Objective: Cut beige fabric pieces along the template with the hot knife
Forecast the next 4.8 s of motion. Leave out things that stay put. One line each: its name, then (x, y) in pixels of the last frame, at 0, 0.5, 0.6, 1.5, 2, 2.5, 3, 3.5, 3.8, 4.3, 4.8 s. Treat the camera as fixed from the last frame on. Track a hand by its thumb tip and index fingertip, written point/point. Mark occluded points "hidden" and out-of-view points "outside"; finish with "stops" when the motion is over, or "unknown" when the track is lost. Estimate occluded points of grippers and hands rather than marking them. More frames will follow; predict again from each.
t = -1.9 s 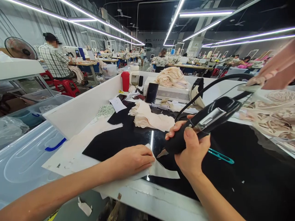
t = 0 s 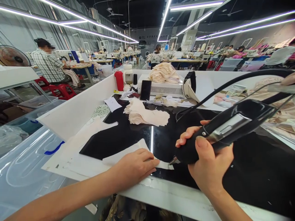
black electric hot knife: (224, 129) (210, 124) (204, 125) (187, 120) (199, 115) (249, 121) stops
beige fabric piece: (136, 152) (135, 152) (134, 152) (134, 152) (140, 160) (152, 147) (147, 110) (143, 115) hidden hidden hidden
beige fabric piece: (90, 130) (90, 130) (90, 130) (90, 130) (90, 130) (90, 130) (90, 130) (90, 130) (90, 130) (85, 135) (96, 184)
left hand: (155, 170)/(158, 166) (155, 170)/(158, 166) (155, 171)/(158, 167) (155, 172)/(158, 166) (155, 159)/(153, 158) (155, 119)/(158, 117) (137, 96)/(141, 94) (114, 110)/(113, 110) (101, 126)/(100, 123) (98, 124)/(98, 123) (117, 157)/(123, 151)
right hand: (194, 134)/(203, 125) (187, 128)/(195, 119) (183, 128)/(190, 119) (172, 124)/(181, 117) (184, 121)/(192, 113) (152, 152)/(148, 144) (162, 106)/(160, 108) (149, 116)/(148, 113) (138, 128)/(138, 126) (133, 137)/(134, 135) (121, 155)/(123, 149)

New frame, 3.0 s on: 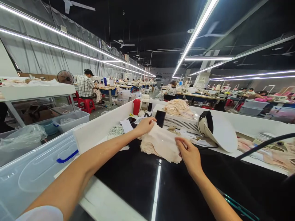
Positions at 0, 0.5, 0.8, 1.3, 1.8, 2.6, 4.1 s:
beige fabric piece: (161, 140) (156, 144) hidden hidden hidden hidden hidden
beige fabric piece: (104, 148) (104, 148) (104, 148) (102, 151) (110, 209) (118, 203) (141, 186)
left hand: (153, 123)/(156, 122) (129, 132)/(127, 131) (113, 144)/(112, 140) (112, 142)/(112, 140) (128, 185)/(135, 180) (138, 180)/(135, 181) (148, 218)/(154, 206)
right hand: (177, 140)/(174, 140) (163, 147)/(162, 143) (151, 157)/(150, 155) (145, 167)/(145, 165) (131, 184)/(132, 178) (126, 215)/(130, 213) (185, 181)/(167, 165)

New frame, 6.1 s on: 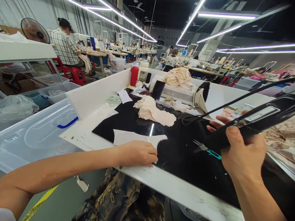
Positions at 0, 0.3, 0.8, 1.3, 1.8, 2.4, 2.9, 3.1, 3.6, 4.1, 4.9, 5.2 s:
black electric hot knife: (249, 124) (241, 124) (224, 140) (215, 140) (217, 140) (216, 139) (216, 138) (217, 139) (215, 137) (216, 136) (228, 128) (221, 124)
left hand: (153, 166)/(153, 163) (155, 163)/(152, 163) (154, 158)/(155, 163) (156, 159)/(156, 162) (157, 156)/(157, 157) (154, 158)/(155, 161) (151, 161)/(155, 161) (151, 161)/(155, 162) (151, 161)/(156, 162) (151, 161)/(156, 161) (149, 167)/(153, 166) (160, 153)/(163, 151)
right hand: (226, 123)/(236, 115) (216, 123)/(230, 120) (196, 139)/(203, 129) (188, 137)/(198, 129) (188, 138)/(197, 129) (188, 138)/(198, 129) (188, 137)/(197, 128) (187, 137)/(197, 128) (188, 133)/(197, 126) (188, 134)/(197, 126) (208, 122)/(217, 119) (206, 118)/(213, 116)

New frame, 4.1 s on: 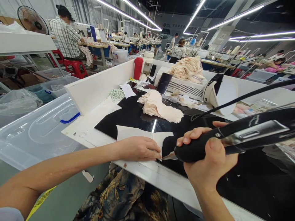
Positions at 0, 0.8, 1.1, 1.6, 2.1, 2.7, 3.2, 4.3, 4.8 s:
black electric hot knife: (235, 136) (259, 125) (250, 120) (233, 116) (235, 115) (233, 115) (239, 117) (239, 117) (224, 113)
beige fabric piece: (143, 135) (143, 139) (142, 140) stops
left hand: (157, 160)/(161, 160) (155, 166)/(159, 165) (166, 152)/(170, 149) (167, 150)/(171, 144) (166, 149)/(169, 144) (167, 148)/(170, 144) (167, 148)/(170, 144) (163, 147)/(163, 146) (164, 147)/(164, 146)
right hand: (206, 134)/(216, 125) (231, 120)/(241, 116) (227, 115)/(233, 113) (211, 113)/(219, 114) (214, 112)/(222, 112) (214, 113)/(223, 109) (216, 115)/(225, 110) (215, 113)/(226, 110) (202, 112)/(212, 108)

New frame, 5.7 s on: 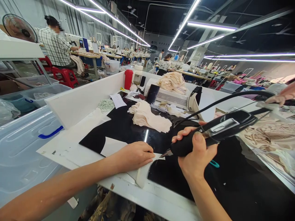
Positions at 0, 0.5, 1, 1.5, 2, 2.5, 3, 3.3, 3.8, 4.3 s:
black electric hot knife: (212, 130) (214, 131) (213, 133) (225, 143) (226, 148) (220, 140) (201, 132) (195, 129) (199, 133) (203, 135)
left hand: (155, 160)/(155, 159) (155, 160)/(155, 159) (152, 159)/(154, 157) (143, 159)/(149, 161) (150, 173)/(148, 165) (152, 185)/(153, 164) (151, 185)/(154, 163) (149, 186)/(153, 164) (147, 179)/(152, 165) (146, 184)/(149, 167)
right hand: (194, 129)/(201, 124) (193, 130)/(202, 126) (194, 130)/(204, 126) (197, 138)/(212, 137) (195, 144)/(211, 141) (195, 137)/(206, 132) (181, 130)/(190, 127) (178, 127)/(186, 123) (176, 131)/(187, 129) (177, 135)/(188, 131)

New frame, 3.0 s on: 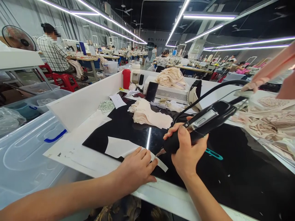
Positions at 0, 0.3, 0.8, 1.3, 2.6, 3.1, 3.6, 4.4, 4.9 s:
black electric hot knife: (199, 125) (193, 123) (197, 126) (201, 128) (186, 122) (208, 122) (220, 136) (214, 136) (215, 136)
beige fabric piece: (131, 150) (131, 150) (132, 150) (131, 151) (131, 151) (136, 151) (138, 152) (135, 155) (133, 154)
left hand: (155, 181)/(156, 160) (153, 182)/(155, 161) (150, 175)/(154, 161) (150, 180)/(151, 163) (148, 182)/(151, 164) (133, 152)/(141, 151) (139, 158)/(137, 153) (155, 172)/(157, 175) (152, 168)/(155, 167)
right hand: (179, 124)/(188, 120) (176, 122)/(185, 117) (174, 126)/(186, 123) (175, 130)/(187, 125) (167, 123)/(176, 119) (185, 122)/(195, 119) (194, 137)/(202, 129) (188, 137)/(196, 129) (189, 138)/(196, 129)

